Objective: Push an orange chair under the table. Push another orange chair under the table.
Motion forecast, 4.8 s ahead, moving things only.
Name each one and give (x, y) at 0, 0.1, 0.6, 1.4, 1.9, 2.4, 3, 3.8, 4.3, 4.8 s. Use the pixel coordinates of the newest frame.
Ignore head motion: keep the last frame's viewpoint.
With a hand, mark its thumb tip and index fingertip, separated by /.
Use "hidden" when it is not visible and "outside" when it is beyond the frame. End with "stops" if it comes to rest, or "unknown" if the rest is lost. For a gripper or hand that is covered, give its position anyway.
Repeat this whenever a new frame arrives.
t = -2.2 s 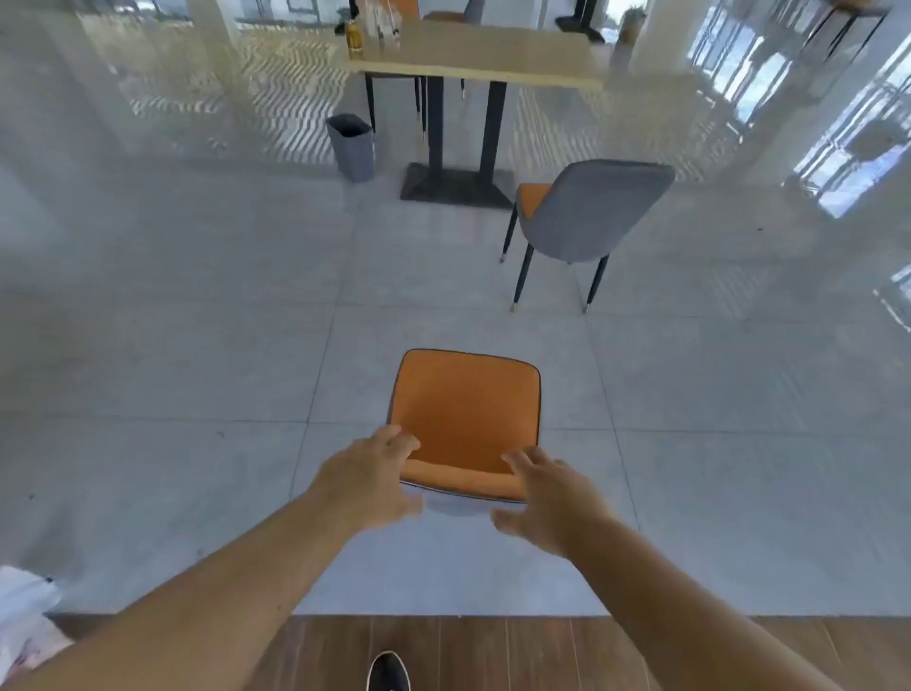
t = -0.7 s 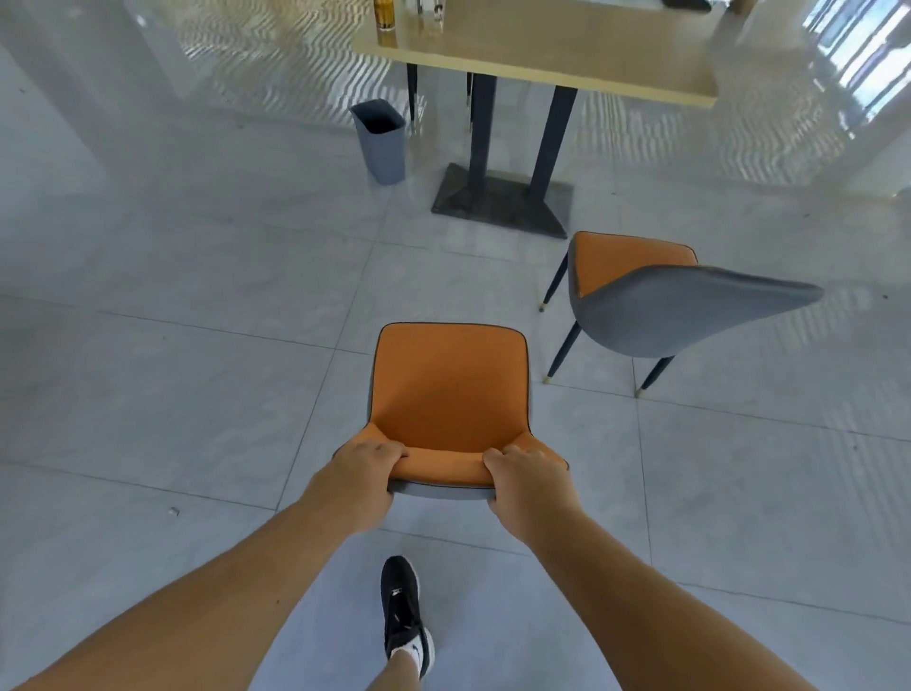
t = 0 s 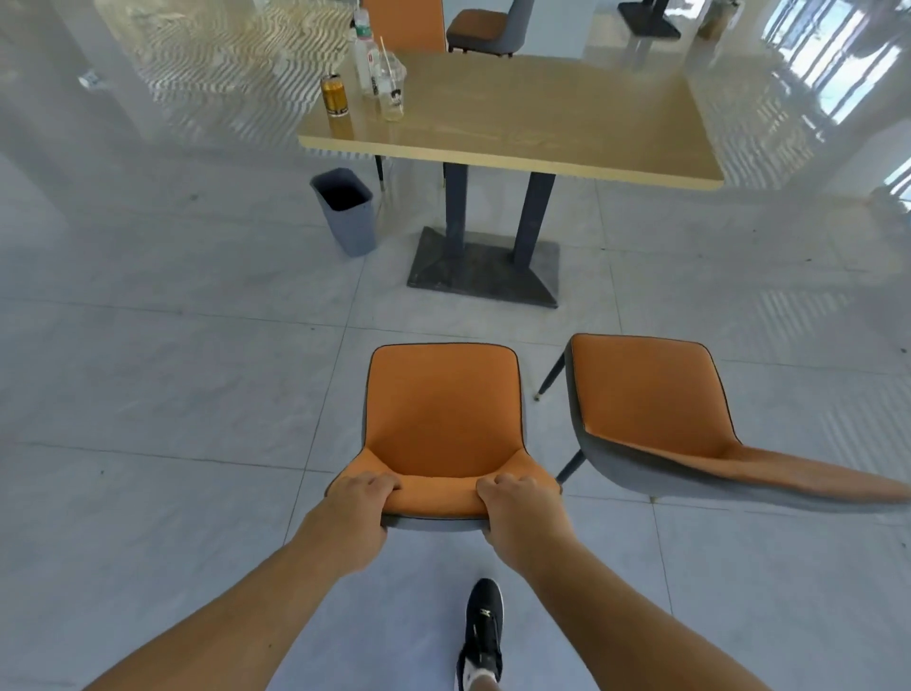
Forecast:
orange chair with grey back: (444, 435) (447, 406) (446, 305) (444, 243) (452, 257) (452, 257) (452, 257) (452, 257) (451, 255) (444, 257)
orange chair with grey back: (669, 427) (669, 427) (669, 427) (669, 427) (669, 427) (664, 426) (633, 372) (593, 288) stops
left hand: (383, 515)/(400, 477) (391, 472)/(406, 438) (399, 317)/(411, 296) (406, 224)/(409, 210) (701, 323)/(692, 302) (809, 501)/(787, 468) (729, 393)/(705, 365) (637, 252)/(622, 239) (518, 235)/(507, 215) (504, 235)/(503, 228)
right hand: (484, 508)/(482, 492) (486, 464)/(484, 450) (470, 311)/(472, 302) (465, 228)/(473, 214) (773, 348)/(768, 344) (875, 513)/(864, 469) (783, 399)/(780, 385) (708, 262)/(697, 252) (642, 257)/(630, 246) (608, 246)/(599, 245)

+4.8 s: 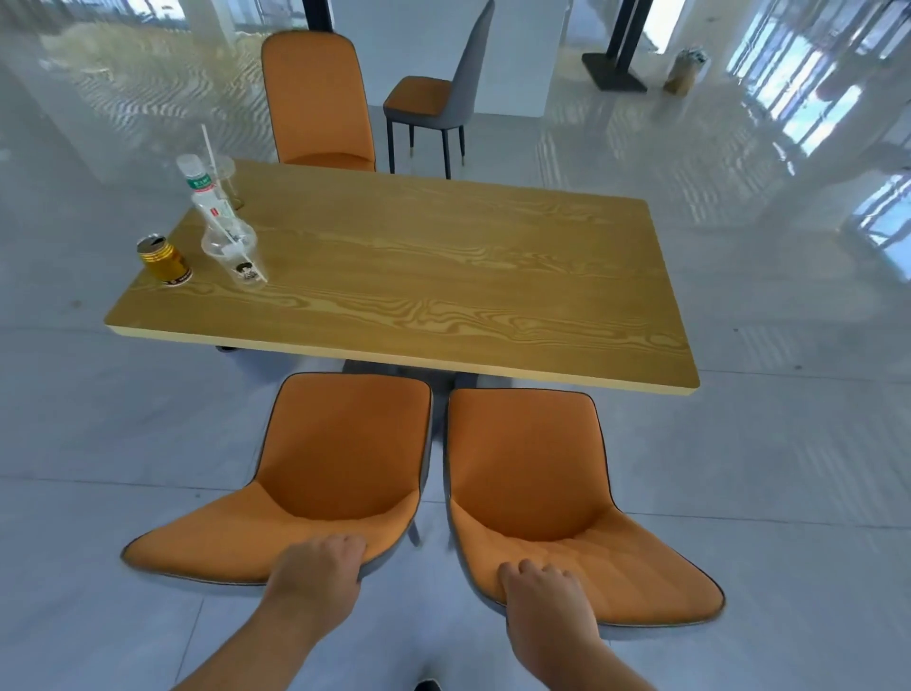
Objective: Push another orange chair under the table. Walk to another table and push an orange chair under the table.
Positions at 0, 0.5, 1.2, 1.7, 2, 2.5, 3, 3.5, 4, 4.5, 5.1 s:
right hand: (519, 603)/(509, 585) (482, 614)/(475, 594) unknown

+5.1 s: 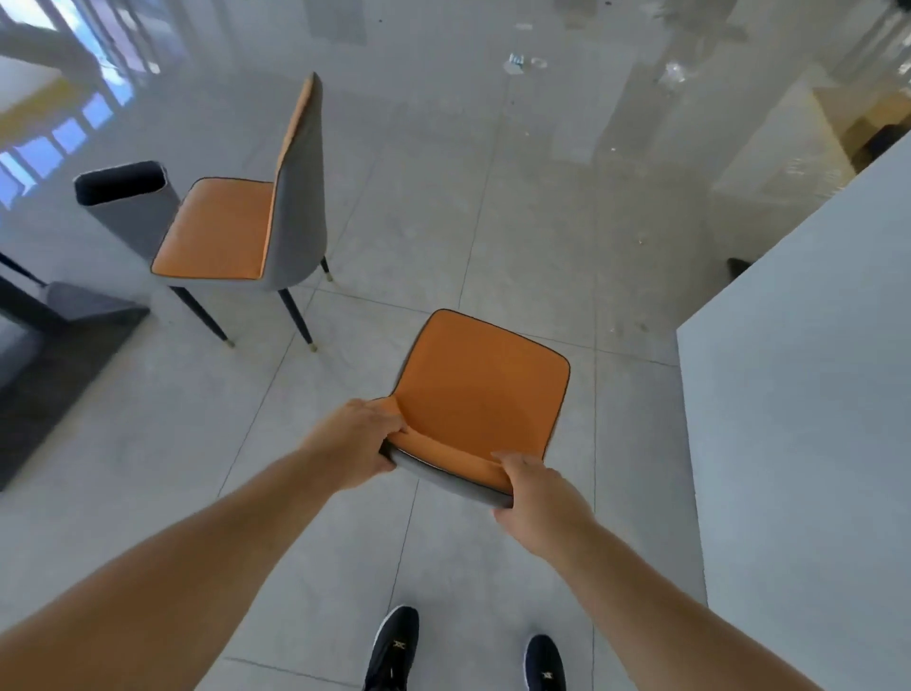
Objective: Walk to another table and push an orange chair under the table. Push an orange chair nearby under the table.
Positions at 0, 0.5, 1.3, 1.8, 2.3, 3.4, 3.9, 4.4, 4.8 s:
orange chair with grey back: (473, 406) (358, 450) (59, 509) outside outside outside outside outside outside
orange chair with grey back: (249, 214) (249, 214) (249, 214) (249, 214) (249, 214) (247, 192) (93, 215) (69, 233) (67, 241)
left hand: (396, 462)/(399, 446) (347, 579)/(331, 572) outside outside outside (290, 122)/(273, 129) (83, 182)/(71, 172) outside outside
right hand: (494, 500)/(493, 456) (450, 508)/(426, 498) (65, 446)/(42, 466) outside outside (297, 104)/(281, 111) (123, 137)/(110, 144) (43, 209)/(29, 205) (11, 230)/(5, 247)

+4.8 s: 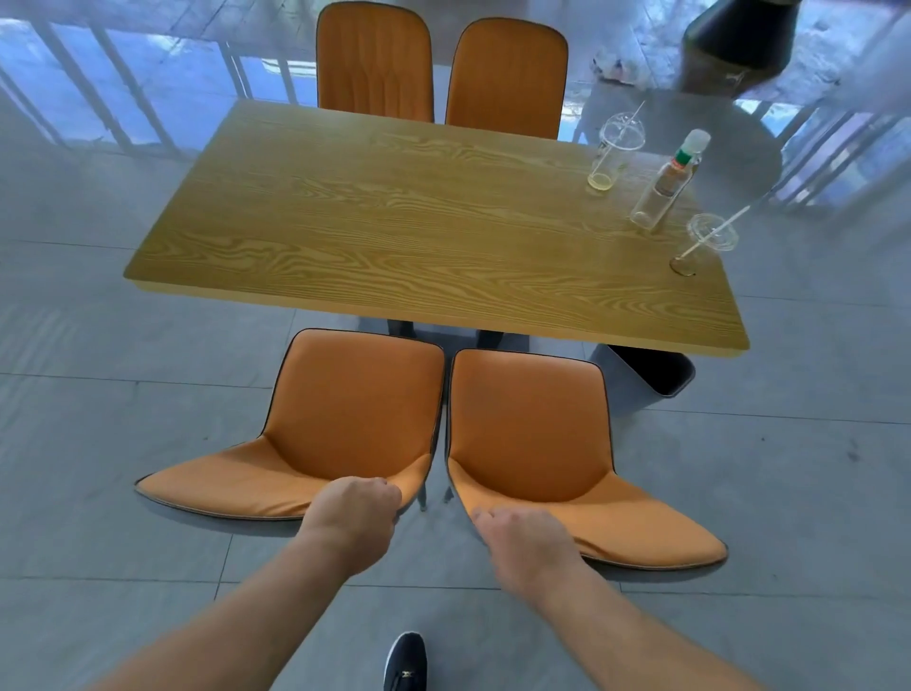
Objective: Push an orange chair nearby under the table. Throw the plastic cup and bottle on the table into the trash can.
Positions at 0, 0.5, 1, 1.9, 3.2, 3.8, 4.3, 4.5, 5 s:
orange chair with grey back: (339, 427) (374, 440) stops
orange chair with grey back: (544, 453) (694, 393) stops
clear plastic cup with white straw: (703, 244) (703, 244) (703, 244) (703, 244) (703, 244) (770, 229) (901, 205) (901, 225) (769, 298)
clear plastic bottle with white cap: (668, 182) (668, 182) (668, 182) (668, 182) (668, 182) (737, 175) (823, 157) (820, 180) (708, 270)
left hand: (398, 501)/(388, 505) (598, 372)/(566, 314) outside outside (768, 189)/(711, 221) (795, 185)/(771, 222) outside outside (781, 263)/(779, 302)
right hand: (502, 532)/(481, 527) (657, 393)/(666, 356) outside outside (748, 157)/(710, 122) (781, 158)/(750, 160) (875, 138)/(838, 143) (866, 164)/(836, 165) (739, 262)/(712, 264)

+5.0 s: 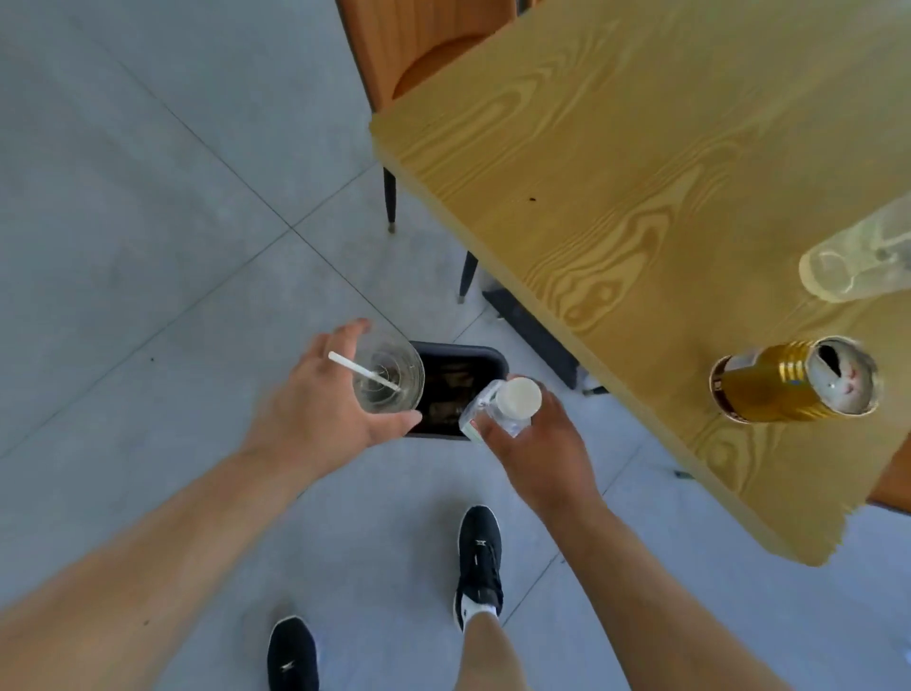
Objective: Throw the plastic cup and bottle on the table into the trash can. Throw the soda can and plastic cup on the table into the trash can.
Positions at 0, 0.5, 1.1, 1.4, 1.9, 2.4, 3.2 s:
clear plastic bottle with white cap: (501, 407) (471, 396) hidden hidden hidden hidden hidden
gold soda can: (794, 380) (794, 380) (794, 380) (794, 380) (678, 375) (348, 411) (392, 415)
clear plastic cup with domed lid: (858, 259) (858, 259) (858, 259) (858, 259) (804, 268) (508, 431) (502, 422)
left hand: (420, 421)/(371, 322) (435, 415)/(373, 312) (801, 476)/(742, 335) (909, 463)/(870, 290) (717, 419)/(693, 338) (382, 456)/(345, 383) (413, 436)/(385, 394)
right hand: (480, 413)/(512, 379) (467, 400)/(506, 363) outside outside (833, 279)/outside (462, 500)/(547, 395) (473, 448)/(524, 394)

